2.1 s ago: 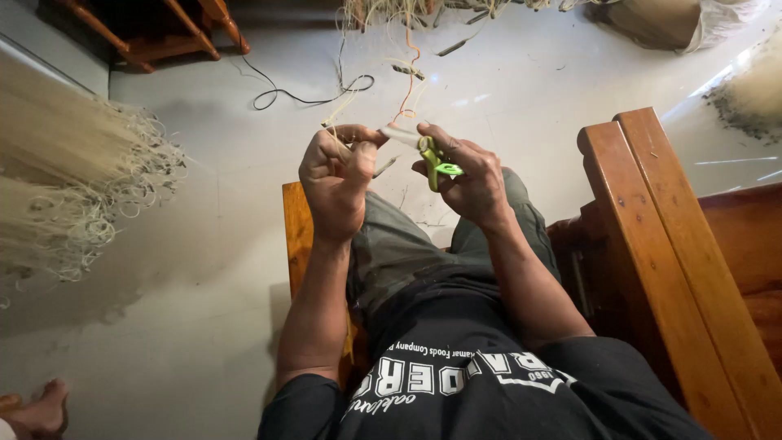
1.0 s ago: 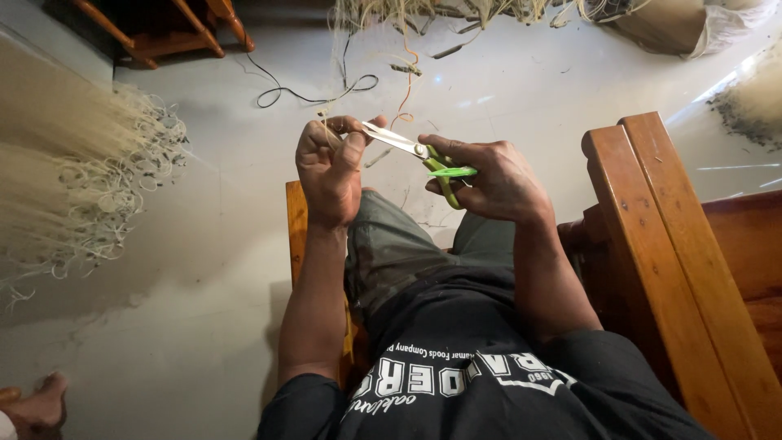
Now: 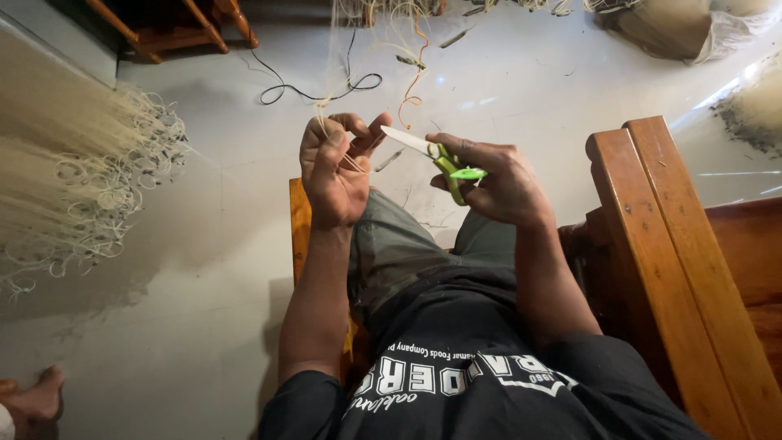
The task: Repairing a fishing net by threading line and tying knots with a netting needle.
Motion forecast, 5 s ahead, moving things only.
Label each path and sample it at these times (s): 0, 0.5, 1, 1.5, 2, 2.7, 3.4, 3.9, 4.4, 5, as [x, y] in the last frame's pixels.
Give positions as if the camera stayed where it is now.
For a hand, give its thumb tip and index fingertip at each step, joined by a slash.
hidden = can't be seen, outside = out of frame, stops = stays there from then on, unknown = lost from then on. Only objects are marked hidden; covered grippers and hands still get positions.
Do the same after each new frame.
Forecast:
green-handled scissors: [435, 152] [472, 123] [481, 109] [494, 103] [483, 126] [426, 143] [426, 147] [427, 149] [435, 148] [445, 137]
green netting needle: [468, 175] [495, 161] [498, 139] [510, 132] [492, 156] [446, 171] [445, 173] [449, 177] [452, 171] [462, 162]
pale fishing net line with sinkers: [328, 132] [364, 128] [377, 127] [372, 130] [282, 120] [322, 127] [330, 123] [328, 122] [325, 127] [310, 130]
left hand: [342, 130]/[338, 146] [395, 145]/[405, 139] [411, 143]/[416, 133] [407, 141]/[404, 138] [306, 121]/[300, 121] [343, 138]/[338, 131] [355, 139]/[351, 133] [362, 137]/[352, 134] [377, 133]/[354, 142] [365, 133]/[340, 141]
right hand: [433, 181]/[430, 135] [428, 151]/[454, 106] [426, 135]/[454, 103] [433, 125]/[463, 97] [449, 157]/[473, 110] [421, 166]/[428, 123] [421, 166]/[429, 126] [426, 173]/[426, 129] [427, 175]/[435, 127] [442, 158]/[453, 118]

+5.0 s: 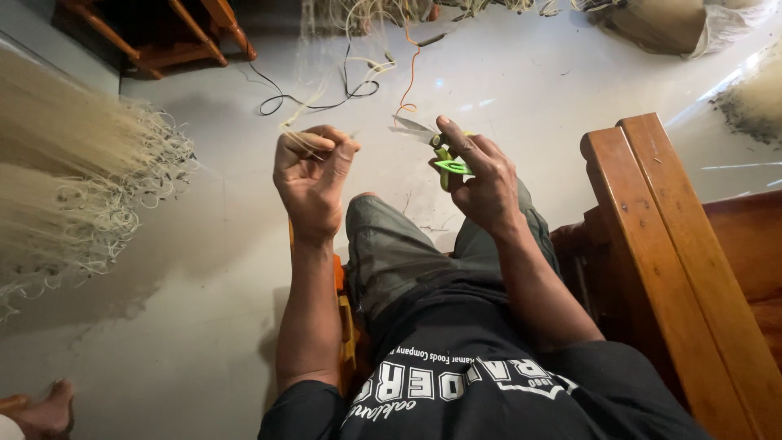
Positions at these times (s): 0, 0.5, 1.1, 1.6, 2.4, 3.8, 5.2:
green-handled scissors: [436, 142] [427, 134] [425, 137] [428, 134] [428, 139] [418, 121] [426, 156]
green netting needle: [453, 166] [447, 162] [447, 164] [454, 162] [447, 168] [435, 134] [442, 181]
pale fishing net line with sinkers: [301, 141] [307, 146] [308, 146] [307, 144] [313, 146] [303, 135] [321, 141]
left hand: [354, 142]/[330, 151] [356, 155]/[333, 160] [358, 159]/[334, 160] [359, 159]/[332, 159] [365, 159]/[338, 161] [336, 163]/[309, 148] [349, 149]/[334, 131]
right hand: [434, 163]/[443, 123] [437, 141]/[426, 112] [441, 141]/[424, 116] [442, 139]/[427, 112] [440, 142]/[425, 115] [377, 158]/[397, 123] [447, 194]/[423, 132]

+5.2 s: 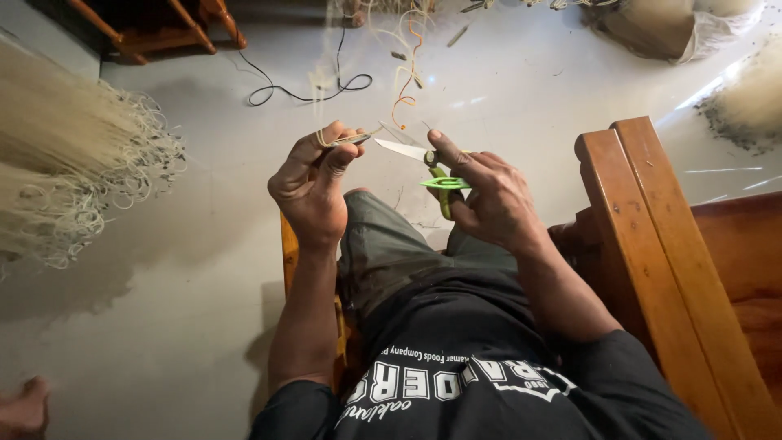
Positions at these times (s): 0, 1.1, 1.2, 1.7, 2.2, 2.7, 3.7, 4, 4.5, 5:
green-handled scissors: [431, 158] [427, 163] [425, 166] [428, 166] [480, 128] [427, 135] [467, 135] [469, 133] [465, 138] [484, 135]
green netting needle: [446, 183] [455, 196] [452, 196] [451, 195] [501, 164] [454, 170] [484, 162] [485, 161] [480, 165] [500, 163]
pale fishing net line with sinkers: [325, 139] [327, 137] [327, 136] [336, 141] [321, 132] [375, 146] [371, 152] [381, 159] [392, 163] [384, 164]
left hand: [353, 148]/[339, 129] [351, 146]/[342, 126] [351, 146]/[340, 127] [356, 151]/[346, 133] [353, 141]/[344, 137] [393, 164]/[381, 155] [388, 158]/[376, 151] [394, 166]/[384, 153] stops
right hand: [450, 196]/[430, 133] [444, 197]/[428, 146] [441, 199]/[425, 148] [450, 199]/[426, 146] [446, 159]/[472, 104] [392, 157]/[413, 101] [465, 147]/[469, 110] [482, 134]/[471, 107] [478, 139]/[458, 110] [478, 142]/[474, 103]

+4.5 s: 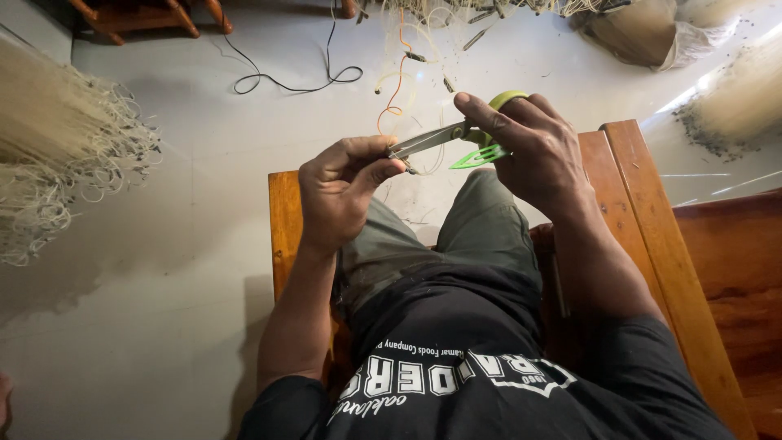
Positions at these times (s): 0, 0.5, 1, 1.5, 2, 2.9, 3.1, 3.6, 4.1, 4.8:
green-handled scissors: [469, 128] [495, 124] [569, 40] outside outside [596, 60] [640, 119] [650, 158] outside outside
green netting needle: [480, 156] [500, 156] [539, 78] [585, 78] [555, 80] [573, 99] [631, 131] [636, 164] [662, 100] [761, 45]
pale fishing net line with sinkers: [393, 152] [387, 152] [394, 191] [408, 73] [382, 110] [382, 110] [381, 113] [301, 124] [464, 118] [443, 121]
left hand: [398, 163]/[390, 144] [398, 157]/[386, 145] [393, 168]/[411, 185] [394, 20]/outside [355, 88]/[366, 79] [431, 114]/[397, 100] [414, 111]/[386, 104] [305, 129]/[291, 107] [535, 164]/[497, 110] [508, 136]/[476, 104]
right hand: [479, 131]/[462, 100] [479, 133]/[478, 93] [479, 77]/[488, 58] [511, 81]/[536, 54] [482, 80]/[516, 48] [563, 128]/[568, 83] [634, 156]/[636, 134] [646, 183]/[636, 177] [638, 108]/[635, 112] outside

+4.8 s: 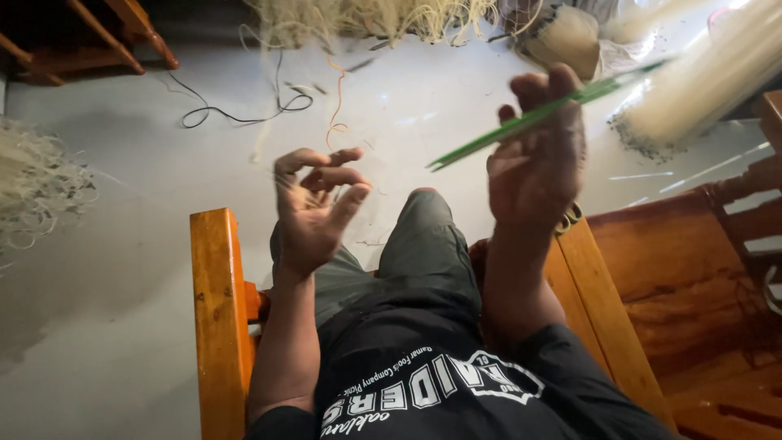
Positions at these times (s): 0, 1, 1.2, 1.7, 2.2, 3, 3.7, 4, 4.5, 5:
green netting needle: [544, 114] [457, 122] [454, 126] [470, 129] [445, 128] [438, 134] [414, 117] [361, 95] [288, 92] [329, 91]
pale fishing net line with sinkers: [293, 186] [350, 186] [347, 184] [304, 180] [269, 184] [255, 185] [312, 184] [279, 177] [251, 170] [251, 181]
left hand: [363, 193]/[324, 168] [404, 227]/[376, 170] [431, 222]/[375, 171] [380, 174]/[336, 157] [340, 169]/[298, 157] [322, 175]/[281, 169] [383, 184]/[350, 165] [355, 175]/[317, 162] [305, 172]/[283, 162] [327, 172]/[287, 168]
right hand: [566, 107]/[549, 74] [483, 117]/[456, 78] [474, 120]/[447, 84] [485, 127]/[453, 92] [458, 123]/[425, 99] [454, 127]/[418, 104] [427, 121]/[403, 98] [405, 134]/[389, 125] [394, 119]/[378, 116] [328, 143]/[350, 107]

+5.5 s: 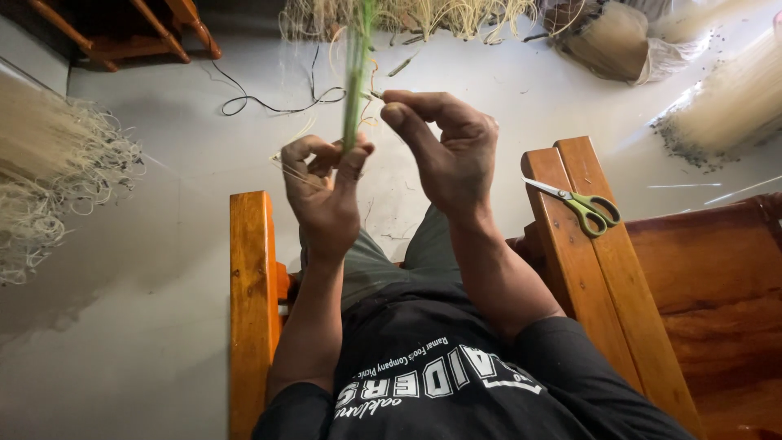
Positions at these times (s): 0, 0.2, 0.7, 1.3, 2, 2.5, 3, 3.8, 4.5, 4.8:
green netting needle: [357, 73] [331, 71] [362, 77] [296, 71] [381, 78] [455, 102] [508, 124] [341, 179] [380, 161] [384, 171]
pale fishing net line with sinkers: [296, 170] [283, 165] [289, 178] [275, 159] [247, 150] [213, 142] [241, 152] [236, 176] stops
left hand: [371, 148]/[334, 147] [349, 145]/[320, 148] [356, 155]/[330, 156] [325, 146]/[302, 147] [312, 145]/[278, 132] [284, 150]/[242, 134] [306, 165]/[271, 143] [311, 182]/[267, 164] [311, 167]/[266, 156] [317, 175]/[275, 159]
right hand: [376, 109]/[383, 98] [405, 97]/[405, 91] [365, 113]/[366, 93] [391, 104]/[389, 110] [388, 46]/[373, 33] [521, 20]/[490, 37] [574, 65]/[557, 91] [325, 176]/[312, 171] [331, 158]/[332, 160] [335, 161]/[333, 169]

